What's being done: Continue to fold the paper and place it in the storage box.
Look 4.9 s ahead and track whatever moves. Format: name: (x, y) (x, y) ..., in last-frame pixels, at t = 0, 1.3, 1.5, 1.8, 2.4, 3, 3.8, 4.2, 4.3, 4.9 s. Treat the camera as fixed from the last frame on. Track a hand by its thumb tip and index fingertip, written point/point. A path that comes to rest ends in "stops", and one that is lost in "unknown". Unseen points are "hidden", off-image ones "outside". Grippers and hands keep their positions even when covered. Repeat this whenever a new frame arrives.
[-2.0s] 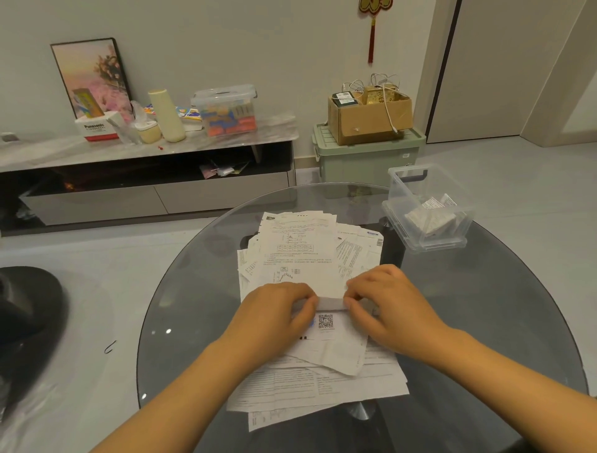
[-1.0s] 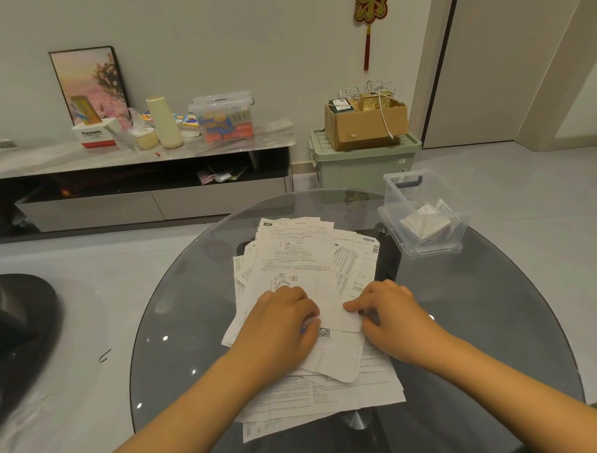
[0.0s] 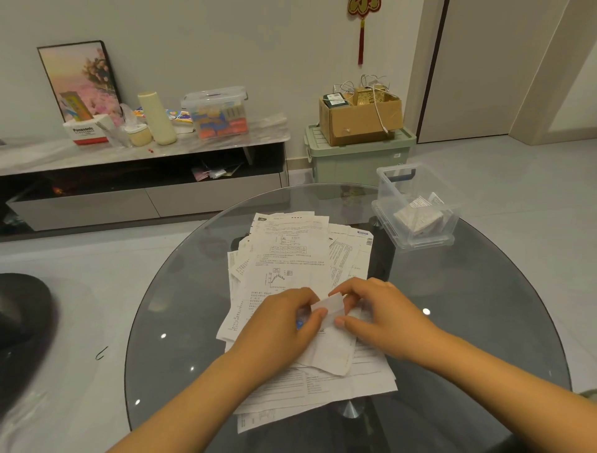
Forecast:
small folded white paper: (328, 310) (350, 293) (377, 281) (414, 267) (424, 270) stops
printed sheet with diagrams and QR code: (289, 267) (289, 267) (289, 267) (289, 267) (289, 267) (289, 267) (311, 276) (329, 311) (327, 308) (309, 272)
left hand: (327, 308)/(323, 315) (340, 290)/(346, 271) (368, 279)/(367, 259) (406, 265)/(405, 254) (421, 266)/(418, 260) (373, 277)/(380, 262) (341, 327)/(342, 299) (334, 335)/(340, 319) (327, 321)/(324, 318) (285, 251)/(286, 245)
right hand: (330, 316)/(325, 296) (361, 283)/(358, 281) (385, 267)/(377, 265) (424, 257)/(411, 248) (434, 272)/(421, 257) (404, 286)/(390, 265) (359, 331)/(349, 321) (355, 298)/(361, 312) (349, 287)/(353, 297) (326, 269)/(335, 251)

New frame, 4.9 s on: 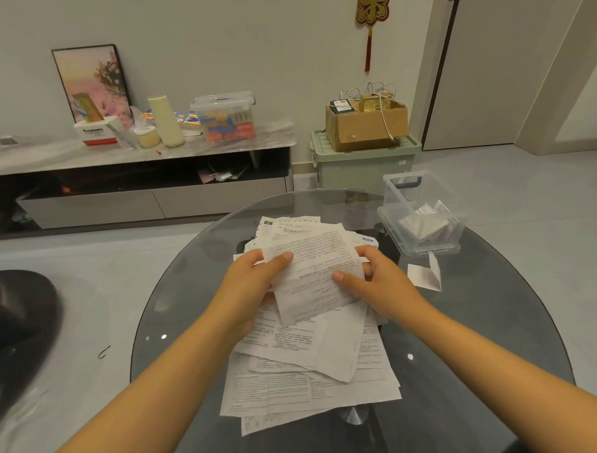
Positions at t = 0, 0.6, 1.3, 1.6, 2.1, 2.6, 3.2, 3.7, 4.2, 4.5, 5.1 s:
printed sheet with diagrams and QR code: (313, 276) (311, 282) (308, 276) (329, 295) (323, 298) (331, 301) (330, 308) (332, 307) (320, 292) stops
left hand: (291, 255)/(292, 250) (309, 311)/(269, 228) (309, 291)/(318, 294) (314, 294)/(319, 287) (312, 309)/(306, 261) (314, 300)/(325, 287) (342, 332)/(326, 282) (328, 318)/(339, 296) (323, 308)/(310, 253) (317, 304)/(311, 254) (310, 297)/(314, 262)
right hand: (331, 274)/(340, 256) (338, 296)/(328, 266) (336, 296)/(331, 287) (352, 285)/(354, 291) (338, 304)/(338, 259) (345, 300)/(333, 271) (353, 308)/(339, 306) (360, 293)/(343, 298) (325, 308)/(335, 301) (329, 302)/(337, 290) (338, 299)/(327, 285)

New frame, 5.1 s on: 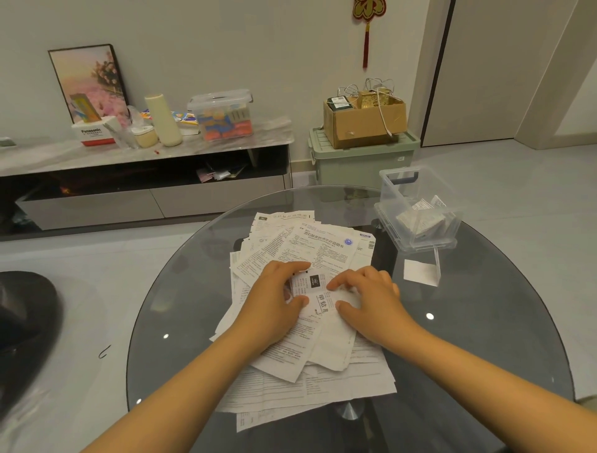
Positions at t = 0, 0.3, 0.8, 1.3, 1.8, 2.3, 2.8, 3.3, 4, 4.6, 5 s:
small folded white paper: (423, 271) (423, 271) (423, 271) (423, 271) (423, 271) (423, 271) (434, 282) (435, 289) (437, 272) (452, 233) (437, 178)
printed sheet with diagrams and QR code: (314, 291) (314, 285) (339, 285) (372, 288) (435, 247) (433, 259) (414, 274) (420, 282) (422, 270) (430, 230) (426, 181)
left hand: (306, 293)/(310, 258) (301, 278)/(306, 256) (341, 278)/(339, 264) (361, 284)/(369, 270) (424, 247)/(427, 237) (420, 243)/(416, 225) (424, 283)/(417, 259) (425, 294)/(421, 268) (421, 271)/(423, 264) (425, 228)/(434, 224) (417, 184)/(426, 186)
right hand: (334, 294)/(323, 281) (330, 290)/(327, 278) (348, 281)/(347, 278) (376, 278)/(384, 261) (445, 250)/(442, 245) (440, 249)/(425, 245) (419, 270)/(409, 254) (420, 284)/(430, 270) (424, 271)/(420, 269) (435, 226)/(437, 228) (433, 180)/(441, 184)

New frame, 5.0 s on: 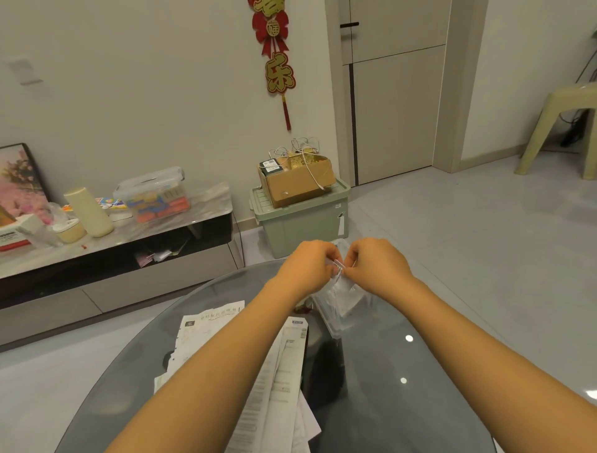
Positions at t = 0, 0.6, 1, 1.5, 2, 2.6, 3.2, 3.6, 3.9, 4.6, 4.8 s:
printed sheet with diagrams and QR code: (338, 265) (349, 280) hidden hidden hidden hidden hidden hidden hidden hidden hidden
long leaflet with blue round logo: (259, 392) (259, 392) (259, 392) (259, 392) (259, 392) outside outside outside outside outside outside
left hand: (330, 267)/(340, 267) (340, 285)/(343, 280) (344, 289)/(343, 271) (314, 290)/(319, 286) (249, 421)/(253, 407) outside/(264, 418) outside/(264, 429) outside outside (212, 413)/(189, 382) (238, 450)/(199, 369)
right hand: (342, 265)/(349, 268) (350, 272)/(354, 256) (357, 275)/(353, 265) (323, 293)/(319, 290) (264, 416)/(261, 403) outside/(250, 443) outside outside (249, 442)/(268, 424) (261, 424)/(265, 374) (273, 432)/(278, 357)

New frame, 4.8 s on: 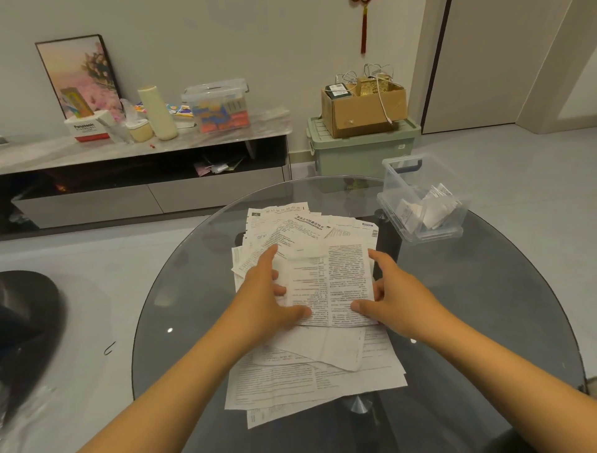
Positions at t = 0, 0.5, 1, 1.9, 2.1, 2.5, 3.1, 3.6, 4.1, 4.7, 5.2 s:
long leaflet with blue round logo: (326, 285) (333, 290) (338, 290) (349, 304) (353, 308) (354, 306) (346, 304) (340, 313) (352, 324) (357, 316) (360, 317)
left hand: (314, 308)/(281, 239) (330, 315)/(332, 285) (323, 292)/(311, 279) (347, 313)/(348, 291) (363, 347)/(363, 299) (357, 326)/(360, 314) (346, 322)/(343, 265) (331, 323)/(343, 294) (354, 327)/(352, 314) (353, 310)/(356, 296) (362, 320)/(366, 300)
right hand: (348, 302)/(357, 244) (342, 317)/(347, 276) (356, 284)/(355, 280) (358, 331)/(353, 296) (375, 338)/(359, 325) (375, 330)/(355, 300) (350, 306)/(355, 295) (355, 306)/(349, 277) (345, 335)/(350, 318) (359, 308)/(363, 298) (367, 342)/(368, 329)

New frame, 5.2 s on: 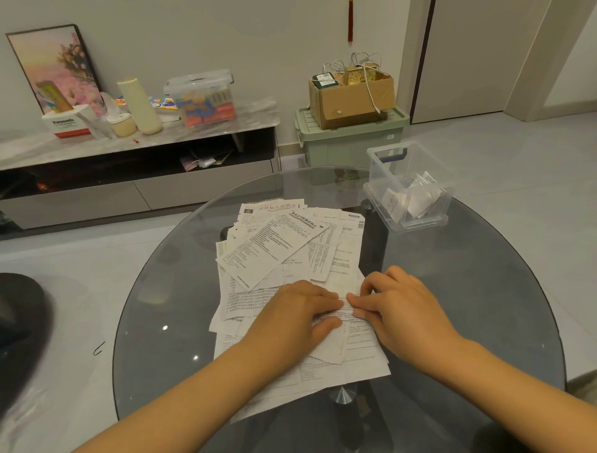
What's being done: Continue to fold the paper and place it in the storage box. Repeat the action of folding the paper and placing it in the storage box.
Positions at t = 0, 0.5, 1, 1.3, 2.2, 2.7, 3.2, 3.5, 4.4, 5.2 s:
long leaflet with blue round logo: (344, 307) (352, 283) (381, 240) (405, 190) (407, 192) hidden hidden hidden hidden hidden
small leaflet with bold heading: (271, 248) (271, 248) (271, 248) (271, 248) (271, 248) (271, 248) (271, 248) (277, 239) (301, 258) (313, 271)
left hand: (346, 310)/(351, 290) (347, 282)/(353, 280) (373, 232)/(380, 228) (399, 185)/(405, 178) (406, 187)/(402, 184) (412, 158)/(413, 158) (343, 237)/(346, 232) (305, 295)/(287, 243) (296, 293)/(294, 276) (316, 291)/(315, 272)
right hand: (353, 332)/(353, 319) (355, 283)/(356, 290) (389, 234)/(385, 234) (409, 190)/(412, 192) (415, 178)/(429, 170) (422, 163)/(416, 162) (360, 237)/(356, 229) (337, 269)/(332, 255) (318, 291)/(309, 271) (336, 270)/(341, 277)

